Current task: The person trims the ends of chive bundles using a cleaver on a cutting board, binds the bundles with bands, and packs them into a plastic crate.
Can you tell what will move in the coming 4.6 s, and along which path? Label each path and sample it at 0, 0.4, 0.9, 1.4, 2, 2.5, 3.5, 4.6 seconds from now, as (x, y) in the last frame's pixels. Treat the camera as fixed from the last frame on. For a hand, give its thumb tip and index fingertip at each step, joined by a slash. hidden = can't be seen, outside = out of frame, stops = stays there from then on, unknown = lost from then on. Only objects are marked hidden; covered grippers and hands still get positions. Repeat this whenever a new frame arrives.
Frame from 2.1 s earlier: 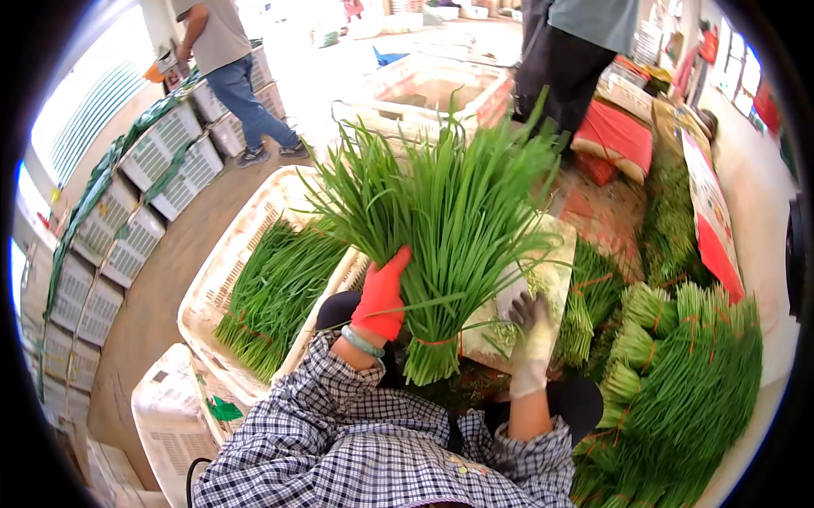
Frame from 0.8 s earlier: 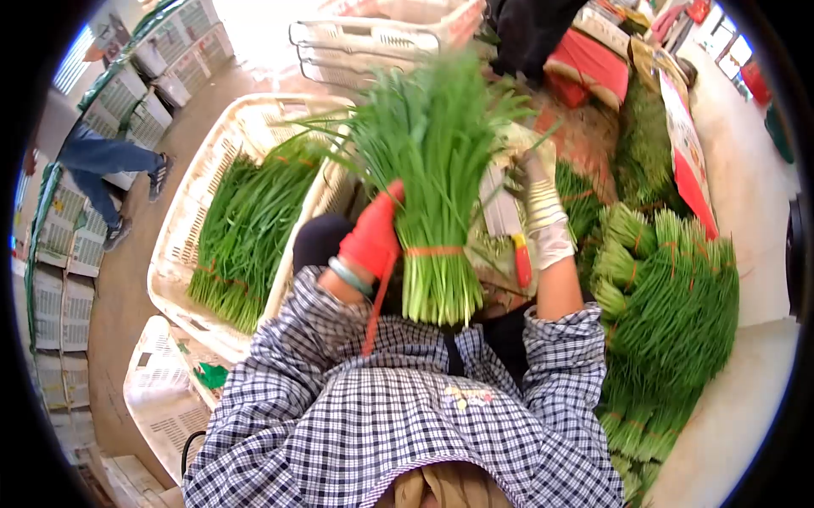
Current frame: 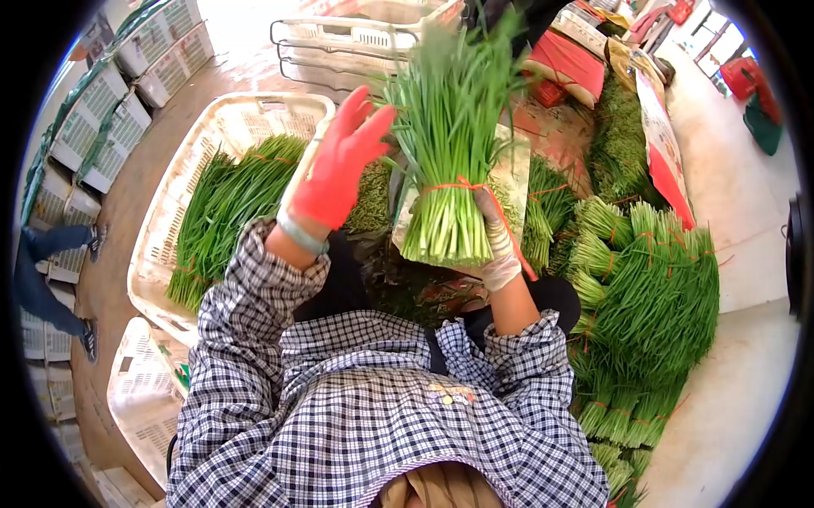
chive bundle tied with a red band: (448, 133) (409, 178) (442, 243) (528, 232) (473, 197) (400, 151) (376, 160) (362, 173)
left hand: (377, 128)/(376, 100) (426, 272)/(476, 221) (486, 216)/(383, 37) (374, 269)/(395, 200) (430, 271)/(450, 129) (414, 192)/(373, 99) (390, 191)/(390, 153) (337, 187)/(363, 172)
right hand: (481, 189)/(447, 178) (513, 213)/(463, 209) (480, 241)/(496, 124) (651, 197)/(608, 122) (558, 99)/(506, 62) (402, 169)/(424, 67) (360, 156)/(351, 69) (540, 130)/(558, 81)

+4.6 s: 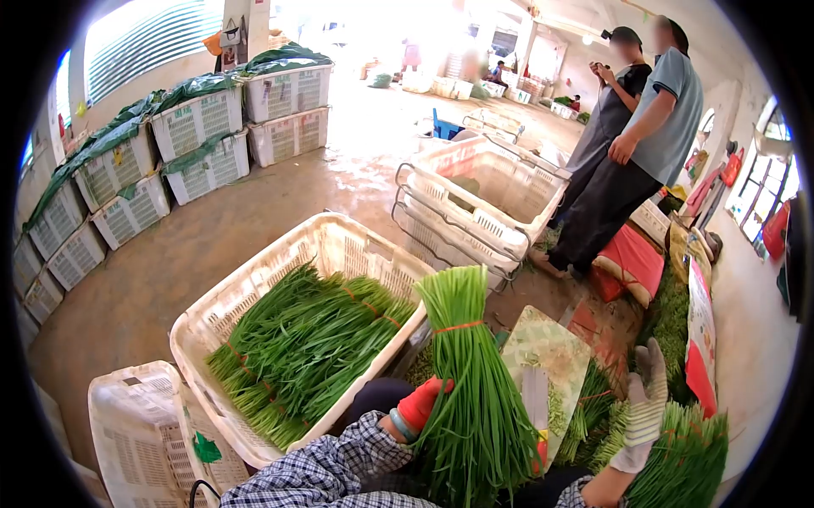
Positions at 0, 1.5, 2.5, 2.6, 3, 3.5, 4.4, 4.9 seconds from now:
chive bundle tied with a red band: (471, 381) (487, 421) (491, 428) (491, 426) (497, 426) (488, 426) (489, 399) (482, 399)
left hand: (448, 388)/(470, 378) (468, 443)/(492, 407) (470, 451)/(496, 423) (470, 452)/(495, 425) (466, 454)/(501, 422) (476, 421)/(498, 390) (477, 439)/(498, 410) (470, 436)/(490, 406)
right hand: (622, 382)/(647, 341) (477, 411)/(515, 365) (491, 414)/(522, 376) (494, 414)/(525, 377) (516, 413)/(528, 389) (509, 404)/(520, 382) unknown

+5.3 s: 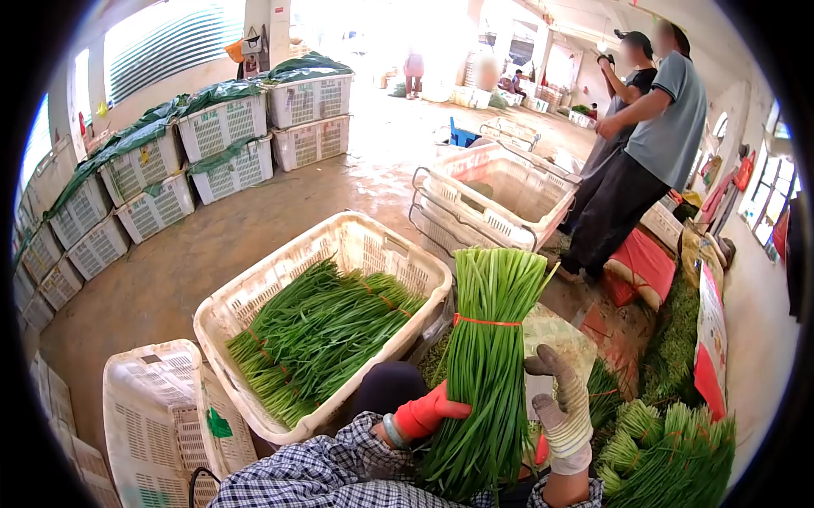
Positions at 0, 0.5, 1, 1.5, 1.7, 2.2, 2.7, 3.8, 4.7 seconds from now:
chive bundle tied with a red band: (485, 377) (488, 377) (493, 383) (483, 374) (472, 366) (470, 366) (476, 367) (474, 368) (492, 269)
left hand: (471, 410)/(492, 385) (475, 414)/(496, 386) (476, 421)/(497, 380) (469, 411)/(492, 385) (464, 401)/(484, 375) (459, 400)/(480, 374) (461, 402)/(482, 379) (462, 405)/(482, 379) (495, 351)/(468, 261)
right hand: (531, 398)/(545, 352) (533, 396)/(555, 350) (504, 401)/(540, 344) (608, 272)/(605, 235) (593, 284)/(593, 232) (524, 340)/(536, 288) (517, 352)/(529, 301) (515, 359)/(531, 309) (514, 253)/(522, 232)

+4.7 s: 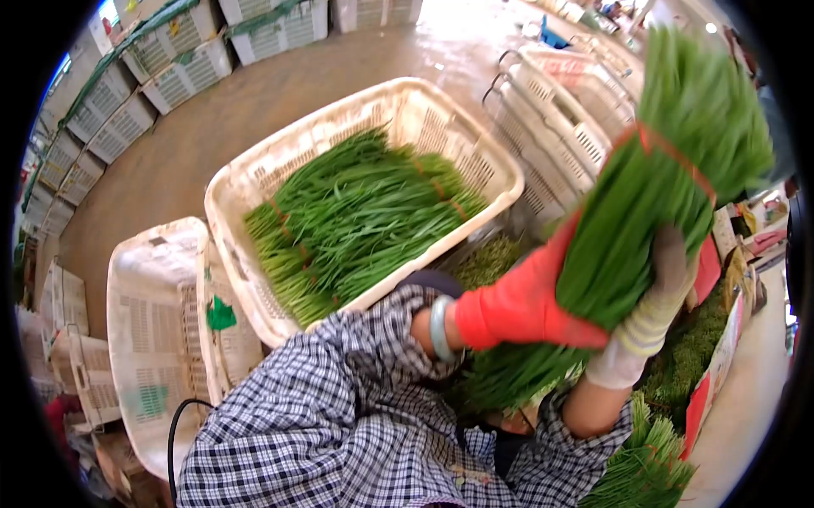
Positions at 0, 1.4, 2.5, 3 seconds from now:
chive bundle tied with a red band: (630, 229) (373, 149) (377, 159) (355, 152)
left hand: (596, 348)/(597, 199) (374, 162)/(378, 149) (401, 142)/(389, 140) (410, 160)/(392, 156)
right hand: (668, 226)/(670, 194) (446, 216)/(452, 198) stops

